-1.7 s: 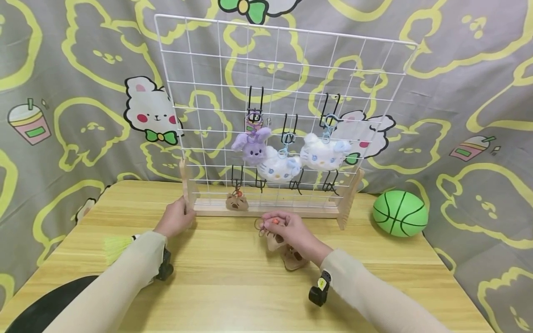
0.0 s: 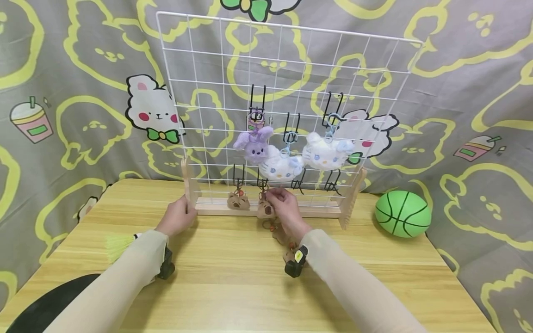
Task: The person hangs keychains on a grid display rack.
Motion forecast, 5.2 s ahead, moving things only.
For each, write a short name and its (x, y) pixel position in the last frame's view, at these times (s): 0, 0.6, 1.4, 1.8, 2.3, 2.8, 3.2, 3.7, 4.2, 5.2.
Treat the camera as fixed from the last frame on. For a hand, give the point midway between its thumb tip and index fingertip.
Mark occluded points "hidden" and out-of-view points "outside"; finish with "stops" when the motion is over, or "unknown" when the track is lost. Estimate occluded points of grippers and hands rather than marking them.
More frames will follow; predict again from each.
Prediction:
brown capybara plush keychain: (281, 237) (281, 237) (280, 237) (279, 240) (278, 244) (277, 247) (277, 248) (276, 240) (287, 230) (295, 217)
right hand: (267, 194) (276, 198) (270, 229) (267, 233) (261, 238) (262, 235) (270, 228) (284, 220) (298, 212) (304, 196)

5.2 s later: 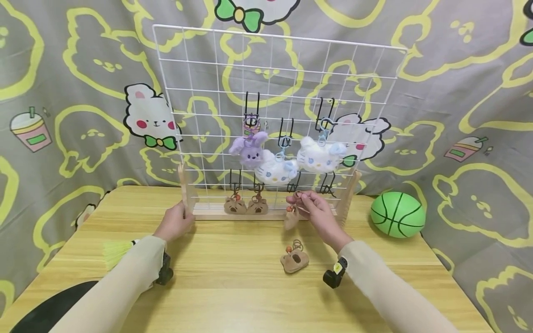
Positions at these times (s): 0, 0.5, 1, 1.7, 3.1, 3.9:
brown capybara plush keychain: (291, 219) (291, 214) (291, 211) stops
right hand: (300, 198) (296, 194) (296, 191) (303, 193) (299, 251) (305, 251)

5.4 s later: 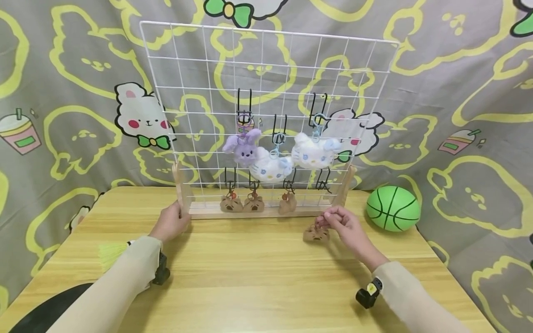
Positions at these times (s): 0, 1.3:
brown capybara plush keychain: (316, 235) (318, 208)
right hand: (325, 217) (331, 187)

